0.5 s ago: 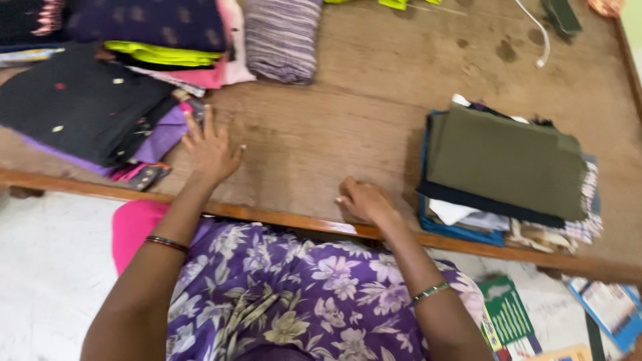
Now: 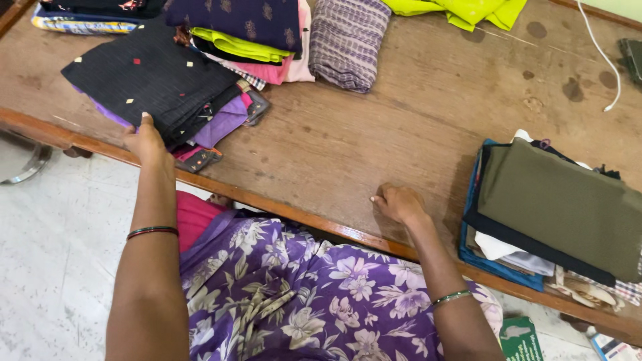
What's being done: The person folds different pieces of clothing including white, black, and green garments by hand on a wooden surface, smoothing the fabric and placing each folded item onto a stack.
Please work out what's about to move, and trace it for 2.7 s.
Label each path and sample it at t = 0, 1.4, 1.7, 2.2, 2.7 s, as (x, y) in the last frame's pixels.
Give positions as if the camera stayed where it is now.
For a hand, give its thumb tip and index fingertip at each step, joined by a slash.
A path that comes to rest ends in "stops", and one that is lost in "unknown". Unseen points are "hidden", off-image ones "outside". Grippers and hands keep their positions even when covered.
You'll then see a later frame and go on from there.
black cloth with diamond motifs and red-gold border: (152, 85) (369, 155) (364, 150) (372, 140) (372, 150)
left hand: (146, 112)/(136, 119) (329, 196)/(348, 175) (317, 191)/(339, 178) (318, 166)/(333, 161) (328, 129)/(317, 106)
right hand: (374, 199)/(384, 194) (357, 222)/(365, 220) (368, 199)/(379, 205) (374, 201)/(384, 185) (338, 191)/(343, 186)

